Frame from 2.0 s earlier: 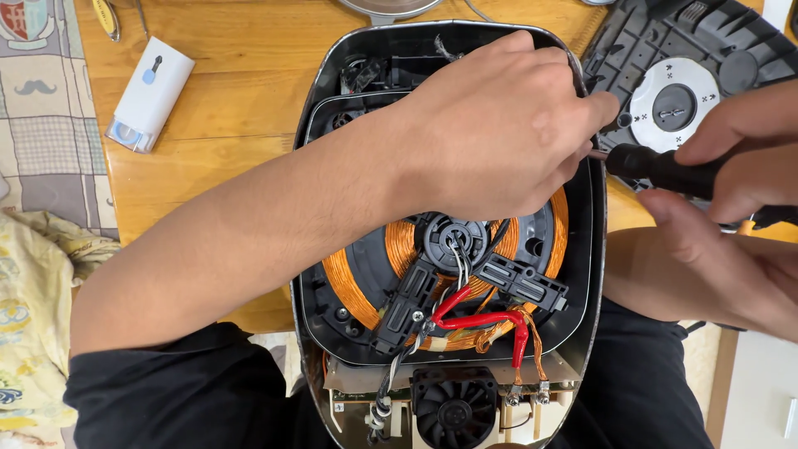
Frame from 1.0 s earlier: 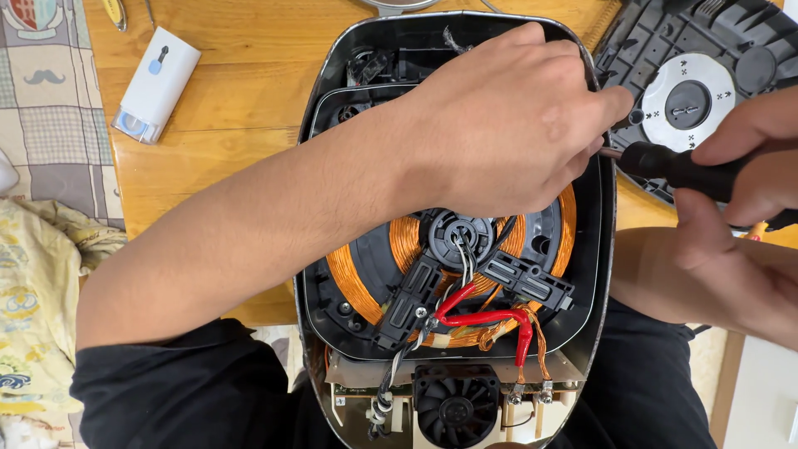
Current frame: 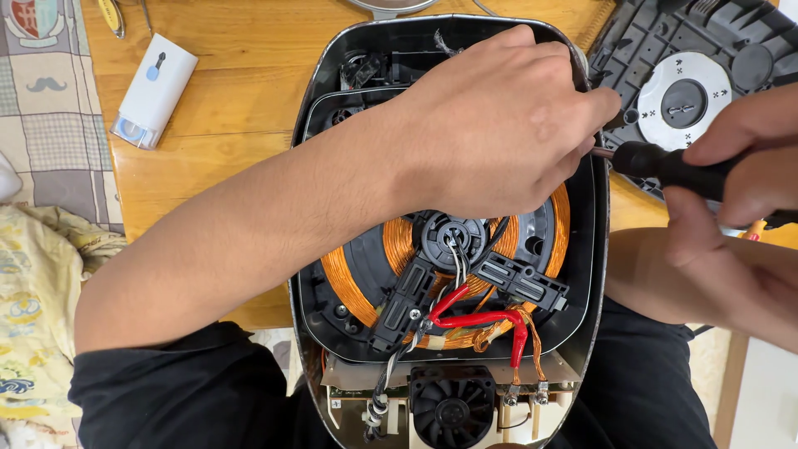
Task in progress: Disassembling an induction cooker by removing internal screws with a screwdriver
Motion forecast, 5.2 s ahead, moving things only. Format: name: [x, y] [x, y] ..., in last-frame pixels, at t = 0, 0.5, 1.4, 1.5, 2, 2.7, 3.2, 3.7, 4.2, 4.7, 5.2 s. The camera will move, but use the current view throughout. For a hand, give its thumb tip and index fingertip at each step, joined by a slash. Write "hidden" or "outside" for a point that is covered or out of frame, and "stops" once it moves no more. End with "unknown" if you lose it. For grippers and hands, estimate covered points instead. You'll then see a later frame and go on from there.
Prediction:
black-handled screwdriver: [648, 162] [649, 167] [643, 174] [642, 173] [639, 140] [636, 131] [643, 120] [644, 125] [642, 127] [641, 144] [640, 149]
left hand: [577, 140]/[573, 126] [574, 148]/[564, 136] [568, 143]/[568, 138] [567, 142]/[569, 137] [571, 133]/[584, 117] [585, 137]/[587, 114] [587, 125]/[583, 110] [589, 132]/[587, 101] [586, 128]/[585, 103] [585, 140]/[585, 110] [587, 143]/[600, 101]
right hand: [635, 193]/[675, 233] [664, 214]/[715, 257] [653, 225]/[711, 261] [654, 221]/[711, 256] [665, 169]/[710, 186] [638, 149]/[689, 144] [716, 117]/[739, 74] [694, 118]/[745, 84] [715, 160]/[725, 144] [644, 174]/[713, 204] [648, 188]/[716, 203]

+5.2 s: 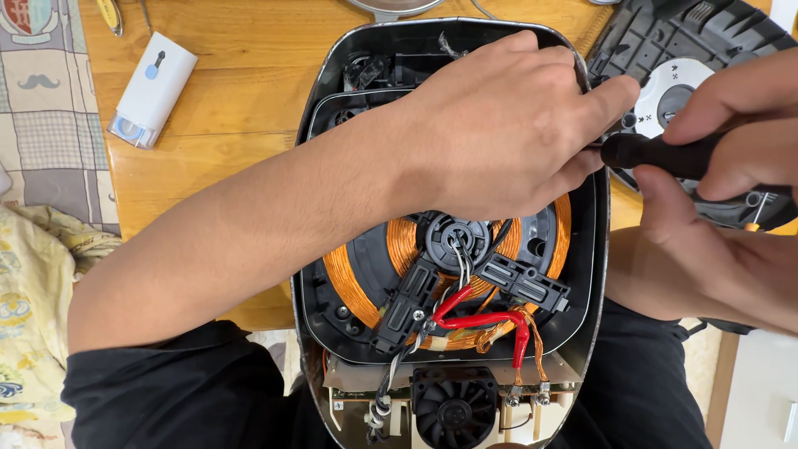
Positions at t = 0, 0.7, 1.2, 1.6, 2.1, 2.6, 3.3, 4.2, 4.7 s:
black-handled screwdriver: [636, 151] [629, 153] [626, 147] [623, 150] [622, 152] [622, 156] stops
left hand: [584, 145]/[597, 104] [581, 151]/[586, 116] [581, 151]/[591, 113] [584, 159]/[598, 114] [589, 158]/[587, 117] [590, 163]/[584, 118] [587, 163]/[588, 119] [586, 167]/[588, 120] [582, 169]/[585, 119]
right hand: [645, 190]/[711, 205] [624, 188]/[709, 200] [621, 183]/[704, 216] [616, 184]/[704, 228] [628, 187]/[699, 217] [629, 196]/[690, 203] [624, 188]/[701, 217] [624, 194]/[681, 230] [620, 197]/[687, 232]

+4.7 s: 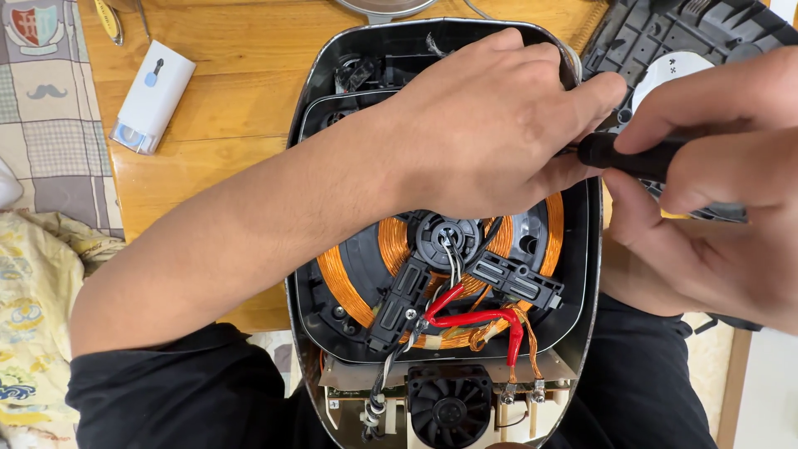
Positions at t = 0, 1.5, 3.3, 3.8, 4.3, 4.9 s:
black-handled screwdriver: [612, 152] [629, 156] hidden hidden hidden [744, 313]
left hand: [578, 166]/[580, 116] [559, 142]/[606, 87] [511, 187]/[566, 148] [473, 274]/[492, 263] [511, 263]/[491, 282] [536, 320]/[527, 328]
right hand: [616, 194]/[683, 228] [647, 197]/[716, 186] unknown

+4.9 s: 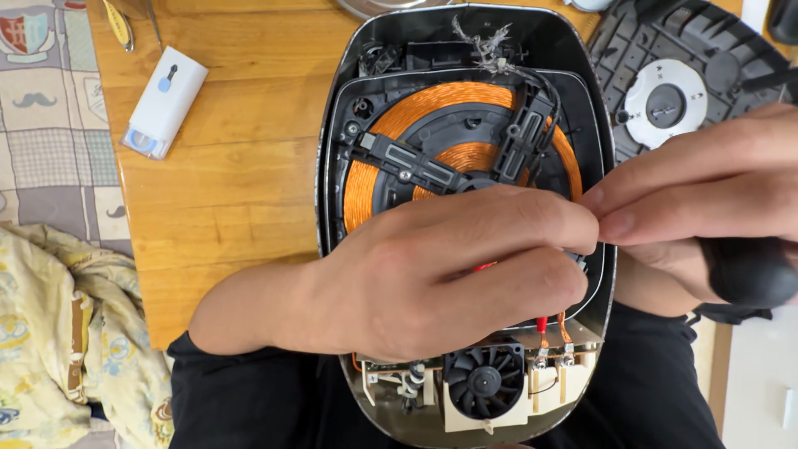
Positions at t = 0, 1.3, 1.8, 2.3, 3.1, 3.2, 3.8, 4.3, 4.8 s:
black-handled screwdriver: [748, 268] [682, 93] [693, 200] [709, 360] [609, 320] [610, 321] [676, 358] [646, 327] [699, 372]
left hand: [575, 279]/[571, 283] [538, 270]/[558, 251] [535, 265]/[549, 248] [543, 263]/[553, 245] [536, 266]/[541, 248] [537, 266]/[541, 249] [541, 264]/[550, 247] [538, 260]/[546, 250] [539, 261]/[543, 253]
right hand: [603, 239]/[623, 246] [671, 100]/[680, 83] unknown

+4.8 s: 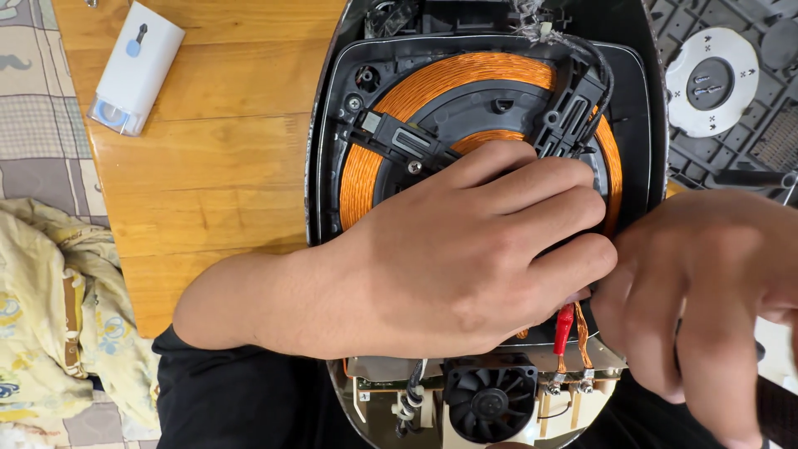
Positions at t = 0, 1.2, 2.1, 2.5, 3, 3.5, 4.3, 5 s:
black-handled screwdriver: [767, 405] [708, 347] [702, 346] hidden hidden hidden [708, 347] [701, 341]
left hand: [573, 263]/[579, 254] [571, 349]/[602, 233] [552, 337]/[595, 240] stops
right hand: [786, 379]/[756, 426] [790, 369]/[766, 388] outside/[766, 410] [794, 359]/[793, 399] [785, 358]/[786, 396] outside/[792, 401] outside outside/[789, 381]

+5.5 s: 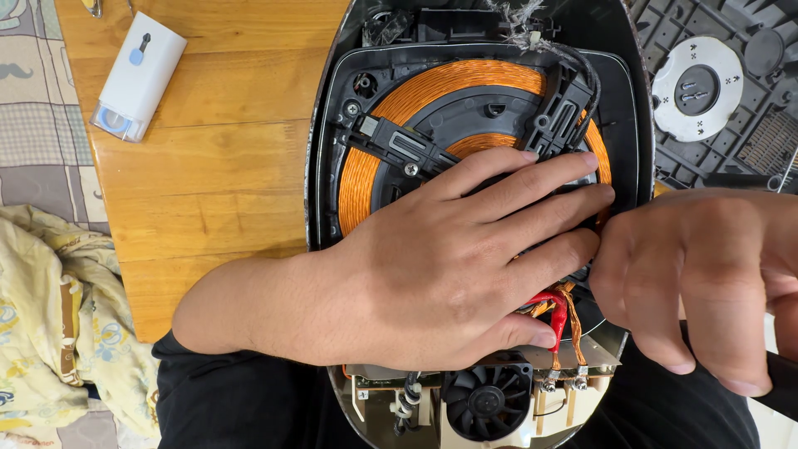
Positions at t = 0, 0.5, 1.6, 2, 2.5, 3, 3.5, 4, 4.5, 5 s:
right hand: [778, 343]/[786, 369] [790, 364]/[766, 413] [770, 358]/[786, 381] outside/[779, 390] [787, 352]/[782, 382] [764, 350]/[778, 396] [766, 356]/[763, 396] outside/[780, 396] outside/[760, 419] [774, 362]/[767, 391]

